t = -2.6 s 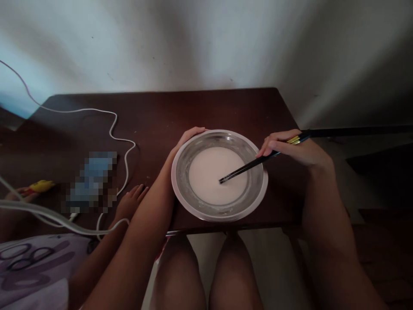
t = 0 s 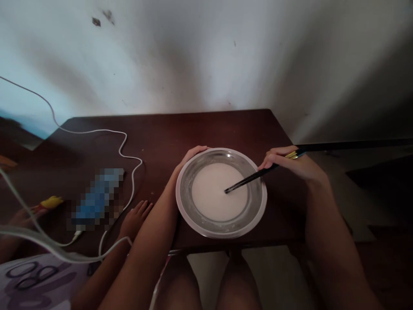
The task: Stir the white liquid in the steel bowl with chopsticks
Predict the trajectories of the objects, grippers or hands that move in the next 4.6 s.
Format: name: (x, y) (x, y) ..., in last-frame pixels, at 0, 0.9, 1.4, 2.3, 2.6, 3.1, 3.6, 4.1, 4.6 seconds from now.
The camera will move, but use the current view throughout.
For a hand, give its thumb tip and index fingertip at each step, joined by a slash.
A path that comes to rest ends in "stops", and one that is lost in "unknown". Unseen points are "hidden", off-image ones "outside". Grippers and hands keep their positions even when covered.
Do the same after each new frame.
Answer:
pair of black chopsticks with gold bands: (265, 171) (259, 165) (267, 169) (255, 174) (267, 173) (256, 177) (253, 170) (262, 166) (265, 172)
right hand: (261, 158)/(265, 169) (258, 157)/(258, 166) (260, 157)/(263, 169) (255, 165)/(258, 174) (262, 158)/(265, 171) (256, 167)/(259, 177) (254, 163)/(254, 171) (258, 156)/(259, 166) (259, 159)/(261, 171)

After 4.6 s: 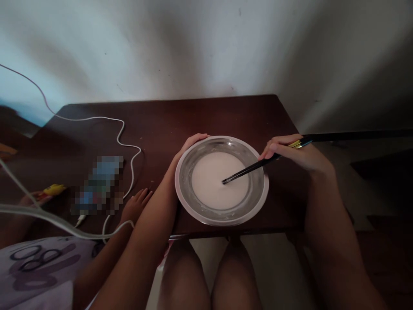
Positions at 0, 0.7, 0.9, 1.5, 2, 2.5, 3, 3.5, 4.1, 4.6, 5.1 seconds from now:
pair of black chopsticks with gold bands: (267, 161) (274, 156) (256, 159) (275, 156) (263, 163) (258, 159) (275, 152) (273, 161) (269, 152) (275, 155) (266, 162)
left hand: (208, 135)/(212, 143) (208, 135)/(217, 138) (208, 134)/(217, 135) (208, 135)/(217, 137) (209, 134)/(217, 137) (208, 134)/(215, 138) (208, 134)/(216, 138) stops
right hand: (261, 147)/(264, 160) (265, 142)/(267, 156) (257, 150)/(258, 160) (266, 141)/(268, 156) (260, 152)/(263, 163) (258, 151)/(260, 160) (268, 138)/(267, 151) (263, 147)/(268, 161) (265, 140)/(265, 152) (265, 141)/(267, 156) (260, 150)/(264, 162)

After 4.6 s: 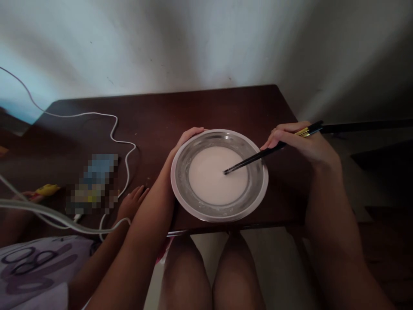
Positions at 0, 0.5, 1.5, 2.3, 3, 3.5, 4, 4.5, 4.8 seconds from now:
pair of black chopsticks with gold bands: (274, 149) (264, 156) (256, 151) (256, 155) (272, 154) (258, 157) (268, 146) stops
right hand: (263, 134)/(266, 149) (259, 144)/(263, 156) (254, 143)/(255, 153) (253, 146)/(256, 156) (262, 139)/(265, 154) (258, 146)/(261, 158) (262, 135)/(262, 147) stops

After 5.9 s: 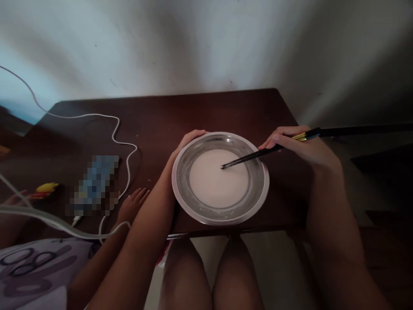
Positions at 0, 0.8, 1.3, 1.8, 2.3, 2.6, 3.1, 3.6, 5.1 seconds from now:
pair of black chopsticks with gold bands: (271, 149) (273, 153) (264, 159) (257, 156) (267, 150) (258, 159) (266, 150) (275, 152) (264, 151)
left hand: (206, 131)/(213, 134) (205, 130)/(208, 137) (205, 130)/(207, 137) (205, 131)/(209, 137) (206, 131)/(211, 137) (206, 131)/(212, 135) (205, 132)/(212, 134) (206, 132)/(212, 135) (198, 121)/(207, 122)
right hand: (265, 137)/(263, 151) (267, 138)/(267, 152) (261, 145)/(264, 158) (259, 145)/(258, 155) (264, 138)/(264, 150) (260, 148)/(261, 158) (264, 139)/(264, 151) (267, 138)/(268, 152) (262, 141)/(261, 152)

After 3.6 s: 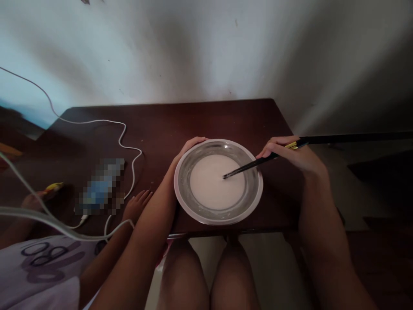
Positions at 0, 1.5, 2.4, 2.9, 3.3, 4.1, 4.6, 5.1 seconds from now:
pair of black chopsticks with gold bands: (265, 158) (256, 157) (261, 161) (255, 160) (252, 159) (254, 158) (266, 154) (257, 165)
left hand: (206, 139)/(211, 142) (199, 130)/(207, 130) (203, 134)/(208, 138) stops
right hand: (258, 146)/(260, 159) (254, 149)/(254, 158) (254, 150)/(255, 160) (253, 151)/(253, 160) (251, 151)/(250, 160) (251, 151)/(251, 159) (257, 144)/(257, 156) (251, 154)/(255, 165)

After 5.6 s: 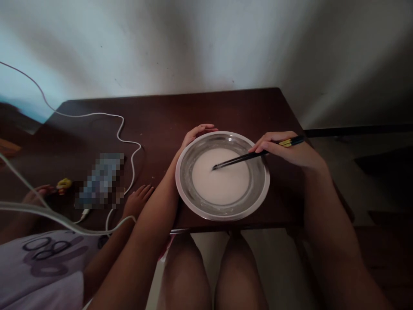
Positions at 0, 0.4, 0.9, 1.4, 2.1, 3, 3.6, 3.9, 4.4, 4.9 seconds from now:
pair of black chopsticks with gold bands: (259, 152) (261, 149) (272, 148) (274, 152) (265, 149) (272, 151) (261, 158) (272, 156) (262, 160) (259, 157)
right hand: (258, 145)/(258, 154) (259, 142)/(259, 150) (265, 137)/(264, 148) (265, 141)/(266, 153) (262, 140)/(260, 149) (264, 140)/(264, 151) (258, 149)/(260, 158) (264, 144)/(267, 156) (258, 150)/(261, 161) (256, 149)/(257, 158)

